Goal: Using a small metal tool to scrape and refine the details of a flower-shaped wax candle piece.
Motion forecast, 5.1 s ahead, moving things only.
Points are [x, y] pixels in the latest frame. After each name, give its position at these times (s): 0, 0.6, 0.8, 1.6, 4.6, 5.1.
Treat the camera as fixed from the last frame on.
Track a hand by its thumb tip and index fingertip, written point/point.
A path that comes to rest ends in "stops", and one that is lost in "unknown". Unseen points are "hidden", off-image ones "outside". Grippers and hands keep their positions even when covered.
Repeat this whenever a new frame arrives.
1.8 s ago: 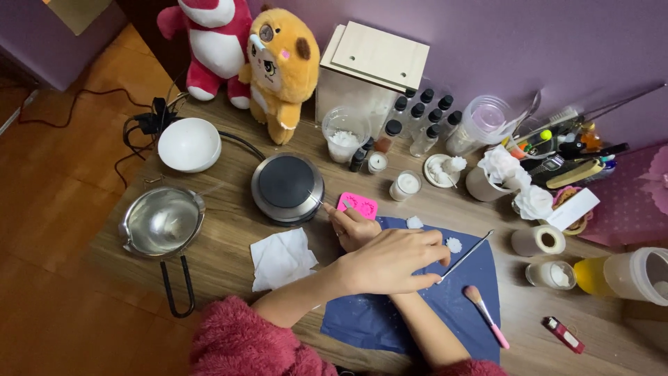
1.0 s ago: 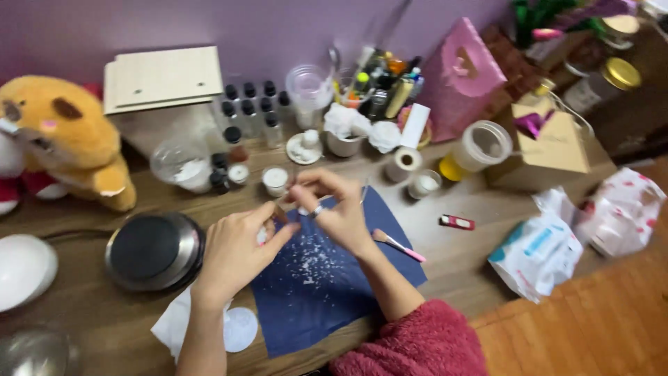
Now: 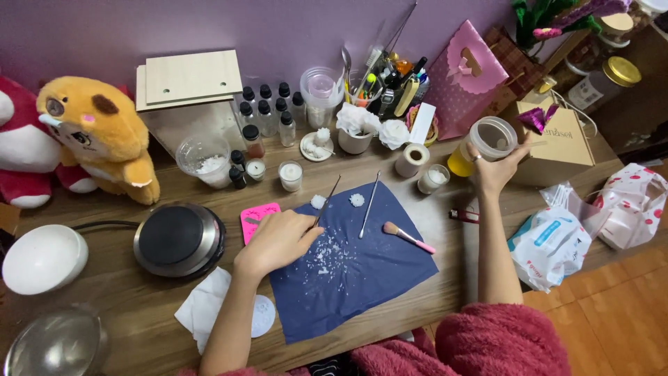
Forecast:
clear plastic tumbler with yellow drink: [482, 145] [481, 149] [405, 207] [350, 291] hidden hidden
thin metal carving tool: [323, 208] [311, 205] [306, 204] stops
left hand: [317, 228]/[302, 246] [312, 223]/[289, 238] [305, 223]/[283, 237] [304, 222]/[283, 238] stops
right hand: [467, 141]/[531, 130] [455, 168]/[543, 130] [372, 240]/[454, 204] [370, 331]/[392, 270] unknown

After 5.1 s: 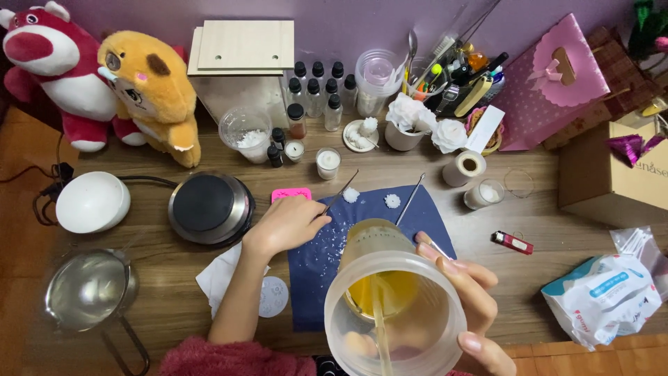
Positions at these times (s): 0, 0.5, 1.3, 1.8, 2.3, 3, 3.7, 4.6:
clear plastic tumbler with yellow drink: hidden [392, 305] [578, 150] [548, 164] [533, 176] stops
thin metal carving tool: [334, 200] [332, 200] [325, 200] [323, 198] [330, 194] [303, 202] [263, 200] [260, 199]
left hand: [327, 219]/[312, 232] [326, 219]/[308, 233] [320, 216]/[299, 232] [319, 216]/[298, 229] [324, 212]/[303, 225] [316, 204]/[309, 193] [307, 211]/[301, 207] [292, 240]/[291, 240]

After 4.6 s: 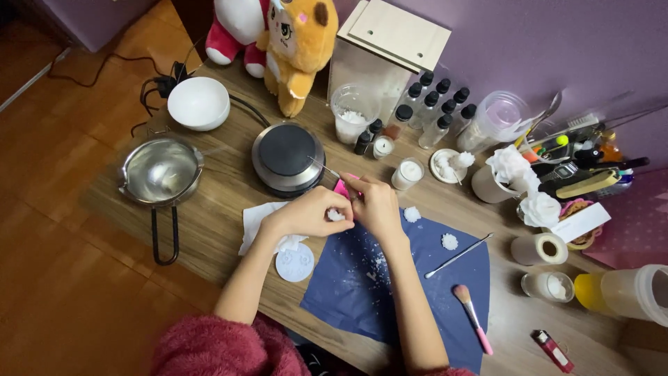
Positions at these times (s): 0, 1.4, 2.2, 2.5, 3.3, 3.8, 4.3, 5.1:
white wax flower: [335, 215] [351, 204] [354, 211] stops
left hand: [350, 225]/[349, 225] [369, 199]/[371, 199] [370, 203]/[374, 205] stops
right hand: [352, 191]/[341, 178] [351, 200]/[353, 201] [353, 201]/[356, 205] [352, 198]/[352, 203] [349, 196]/[350, 202] [349, 198]/[353, 205] [349, 196]/[353, 205] [352, 201]/[349, 199]

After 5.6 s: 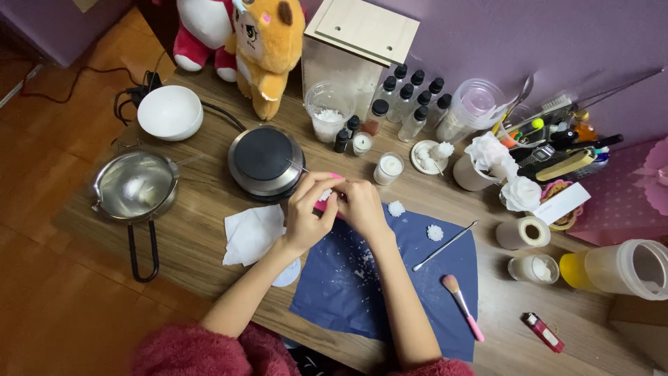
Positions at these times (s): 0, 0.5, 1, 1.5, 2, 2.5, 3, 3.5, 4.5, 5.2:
thin metal carving tool: [304, 170] [306, 171] [314, 175] [318, 172] hidden hidden hidden [324, 180] [406, 187] [414, 190]
white wax flower: [325, 195] [327, 195] [337, 202] [347, 199] [382, 181] [355, 177] [367, 159] [324, 132] [359, 146] [380, 153]
left hand: [335, 190]/[345, 180] [335, 192]/[347, 179] [354, 204]/[352, 187] [361, 200]/[360, 188] [388, 191]/[391, 185] [356, 187]/[360, 179] [369, 172]/[387, 150] [338, 144]/[343, 119] [377, 159]/[379, 135] [383, 166]/[395, 137]
right hand: [336, 198]/[335, 199] [335, 197]/[336, 199] [333, 198]/[331, 199] [337, 197]/[338, 193] [338, 191]/[341, 189] [332, 198]/[342, 203] [334, 198]/[338, 194] [336, 192]/[327, 180] [421, 190]/[414, 187] [432, 190]/[418, 187]

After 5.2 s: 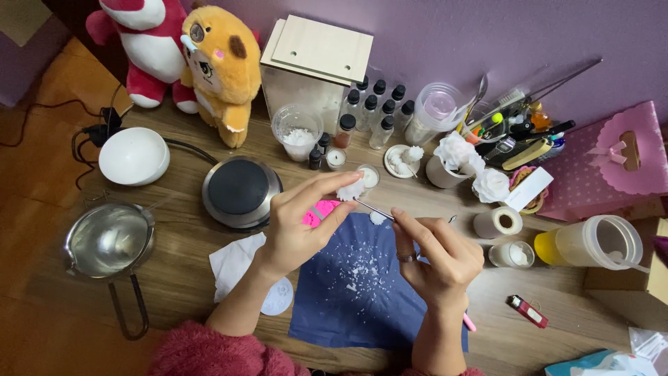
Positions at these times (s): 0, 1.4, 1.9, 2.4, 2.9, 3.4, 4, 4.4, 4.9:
thin metal carving tool: [388, 216] [387, 215] [386, 215] [386, 215] [386, 214] [388, 212] [382, 213] [377, 214] [375, 216]
left hand: [355, 200]/[362, 174] [356, 204]/[357, 179] [357, 206]/[358, 181] [357, 206]/[356, 184] [355, 204]/[356, 181] [354, 199]/[360, 178] [348, 195]/[346, 168] [346, 194]/[335, 170] [348, 193]/[336, 170]
right hand: [406, 214]/[392, 214] [402, 220]/[395, 212] [402, 218]/[394, 212] [400, 219]/[394, 212] [400, 215]/[394, 210] [403, 209]/[389, 209] [393, 214]/[383, 212] [384, 220]/[380, 211] [380, 223]/[375, 217]

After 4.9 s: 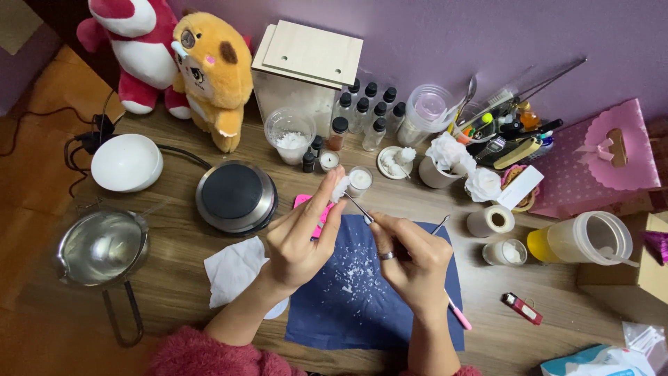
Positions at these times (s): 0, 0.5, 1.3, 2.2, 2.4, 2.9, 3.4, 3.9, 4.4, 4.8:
thin metal carving tool: [371, 218] [369, 218] [374, 220] [374, 219] [375, 220] [379, 222] [385, 217] stops
white wax flower: [339, 188] [340, 186] [343, 188] [348, 191] [350, 191] [353, 192] [359, 189] [357, 190] [356, 187] [351, 182]
left hand: [344, 196]/[331, 174] [342, 196]/[332, 175] [340, 201]/[329, 170] [349, 206]/[346, 189] [349, 205]/[348, 188] [351, 206]/[352, 188] [356, 203]/[356, 187] [356, 204]/[356, 188] [354, 200]/[355, 185] [350, 193]/[351, 172]
right hand: [376, 225]/[371, 220] [375, 228]/[370, 223] [380, 229]/[370, 213] [386, 227]/[379, 214] [389, 230]/[381, 216] [383, 234]/[378, 214] [418, 231]/[392, 208] [419, 233]/[390, 208] [399, 223]/[381, 207] [394, 221]/[386, 213]

